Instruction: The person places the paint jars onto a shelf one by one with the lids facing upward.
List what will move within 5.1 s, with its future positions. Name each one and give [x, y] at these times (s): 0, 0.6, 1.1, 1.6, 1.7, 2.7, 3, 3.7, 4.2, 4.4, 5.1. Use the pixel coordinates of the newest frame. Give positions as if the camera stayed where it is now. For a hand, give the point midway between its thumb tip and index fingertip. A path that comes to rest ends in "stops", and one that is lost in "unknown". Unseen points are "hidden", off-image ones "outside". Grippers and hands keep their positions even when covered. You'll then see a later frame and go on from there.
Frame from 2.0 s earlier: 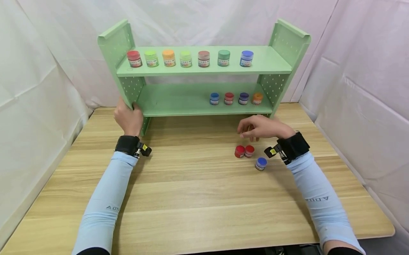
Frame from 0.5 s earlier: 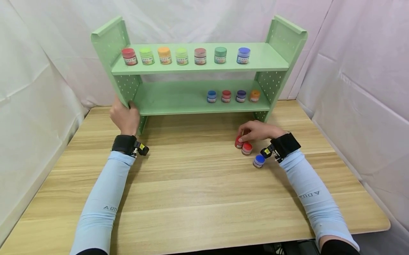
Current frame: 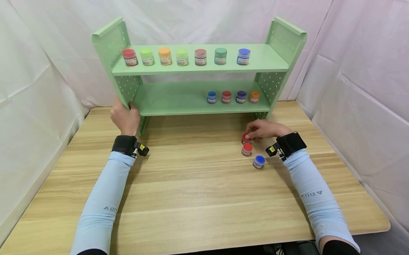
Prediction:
small dark red paint jar: [246, 139] [248, 139] [248, 138] [248, 138] [248, 139] [235, 123] [217, 113] [199, 104] [197, 100] stops
right hand: [247, 137] [248, 135] [248, 139] [248, 139] [247, 140] [234, 122] [216, 114] [197, 104] [195, 100] [195, 98] [192, 96]

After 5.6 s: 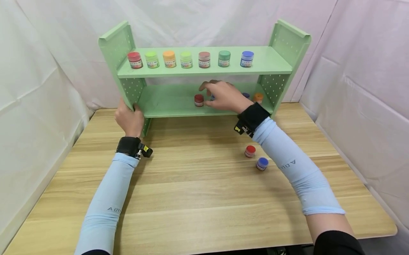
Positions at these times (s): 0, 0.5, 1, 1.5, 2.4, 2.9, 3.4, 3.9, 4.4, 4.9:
small bright red paint jar: [250, 151] [250, 151] [250, 151] [250, 151] [250, 151] [249, 147] [249, 143] [250, 140] stops
right hand: [202, 98] [227, 127] [243, 142] [248, 145] [248, 152] [249, 147] [248, 143] [248, 141] stops

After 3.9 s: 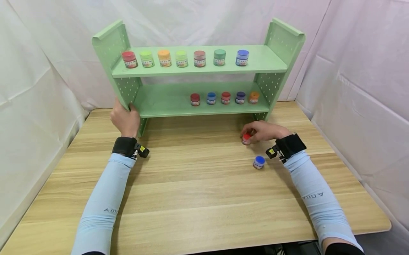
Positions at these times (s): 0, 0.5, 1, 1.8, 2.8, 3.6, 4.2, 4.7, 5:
small bright red paint jar: [247, 139] [246, 139] [246, 138] [241, 136] [189, 114] [181, 104] [178, 100] stops
right hand: [245, 140] [245, 140] [246, 139] [240, 137] [185, 113] [176, 105] [175, 100] [173, 96] [175, 94]

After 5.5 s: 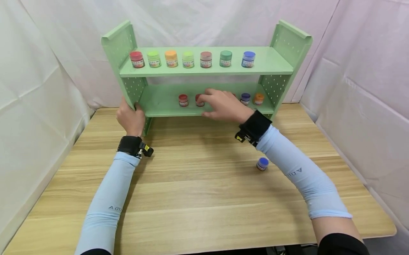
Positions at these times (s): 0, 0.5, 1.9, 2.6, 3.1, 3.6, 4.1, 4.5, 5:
small royal blue paint jar: [263, 164] [263, 164] [263, 163] [256, 152] [252, 144] [251, 143] [251, 142] [251, 142] [245, 140]
right hand: [200, 110] [231, 131] [263, 158] [256, 149] [252, 141] [251, 141] [251, 143] [251, 143] [244, 140]

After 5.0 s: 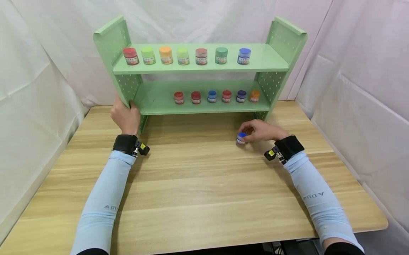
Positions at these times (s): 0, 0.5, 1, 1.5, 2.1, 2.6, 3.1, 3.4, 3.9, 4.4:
small royal blue paint jar: [241, 138] [206, 137] [168, 110] [162, 106] [163, 99] stops
right hand: [241, 138] [205, 134] [165, 111] [158, 103] [159, 96] [159, 95] [152, 96] [164, 116] [195, 143] [212, 137]

